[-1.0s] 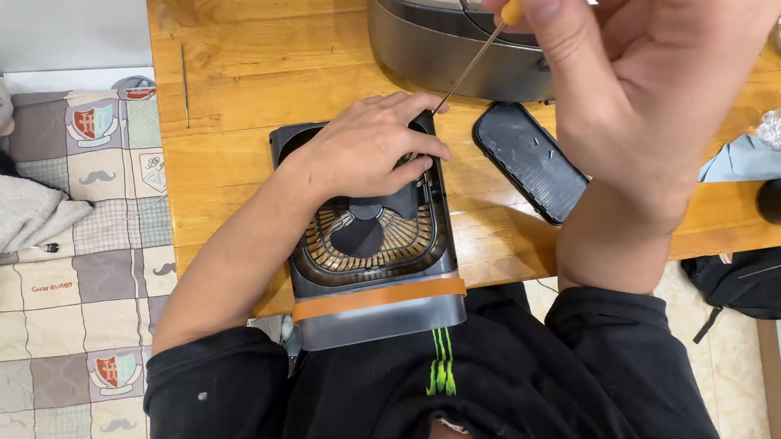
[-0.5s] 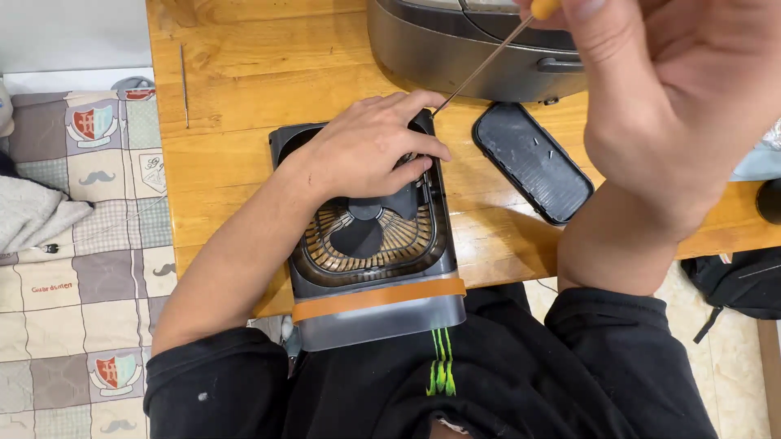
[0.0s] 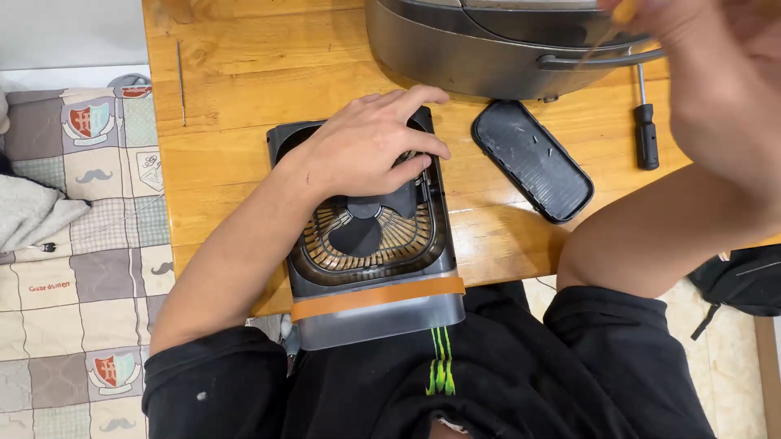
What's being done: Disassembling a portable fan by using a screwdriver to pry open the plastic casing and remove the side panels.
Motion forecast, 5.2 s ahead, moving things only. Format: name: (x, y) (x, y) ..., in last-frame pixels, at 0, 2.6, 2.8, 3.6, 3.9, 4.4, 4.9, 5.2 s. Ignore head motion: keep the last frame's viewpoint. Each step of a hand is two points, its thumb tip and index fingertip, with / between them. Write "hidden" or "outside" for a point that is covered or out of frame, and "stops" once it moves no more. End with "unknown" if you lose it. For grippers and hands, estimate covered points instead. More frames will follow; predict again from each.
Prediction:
black portable fan with orange strap: (367, 229) (367, 229) (367, 229) (367, 229) (367, 229) (366, 231) (363, 224) (349, 211)
yellow and red screwdriver: (610, 33) hidden (642, 82) (620, 83) (631, 119) (587, 226) (524, 261) (521, 198)
left hand: (427, 159)/(443, 157) (425, 162)/(438, 161) (425, 160)/(440, 162) (425, 161)/(439, 162) (425, 163)/(436, 162) (427, 161)/(436, 160) (419, 150)/(429, 142) (418, 142)/(427, 124)

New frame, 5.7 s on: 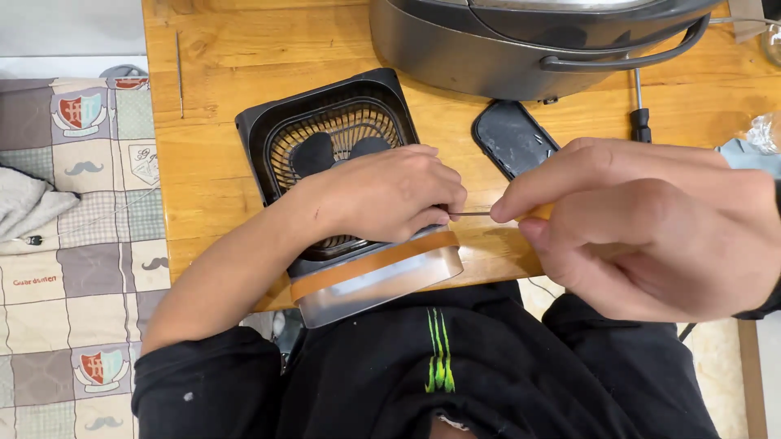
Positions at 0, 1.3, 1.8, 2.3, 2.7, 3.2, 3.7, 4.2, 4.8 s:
yellow and red screwdriver: (512, 213) (486, 206) (487, 204) (496, 199) (523, 190) (523, 190) (520, 193) (526, 197) (522, 189)
left hand: (449, 219)/(439, 223) (461, 223)/(461, 223) (460, 224)/(445, 217) stops
right hand: (546, 219)/(565, 248) (515, 185)/(527, 228) (530, 176)/(516, 210) (514, 183)/(514, 195) (528, 203)/(592, 167) (567, 209)/(589, 169) (549, 239)/(584, 176) (588, 200)/(550, 192) (520, 217)/(553, 176)

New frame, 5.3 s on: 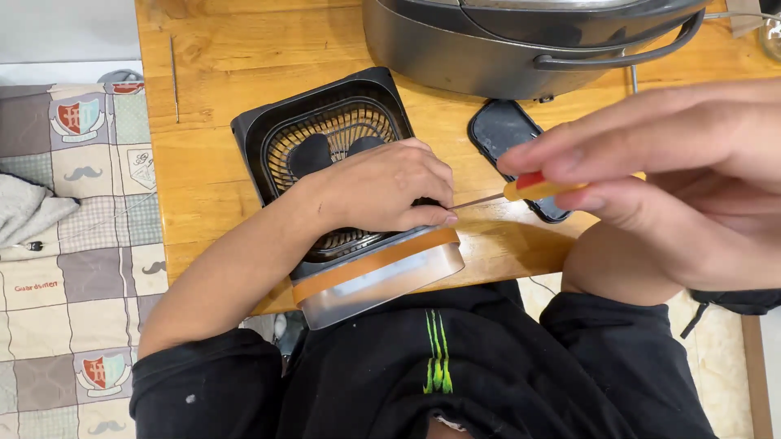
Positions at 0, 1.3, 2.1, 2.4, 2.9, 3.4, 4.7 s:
yellow and red screwdriver: (519, 189) (519, 187) (496, 194) (503, 199) (506, 199) (509, 202) (515, 204)
right hand: (578, 197)/(547, 175) (546, 231)/(558, 158) (531, 166)/(521, 198) (492, 200)/(527, 214) (495, 202)/(529, 219) (501, 192)/(549, 217) (504, 214)/(548, 204)

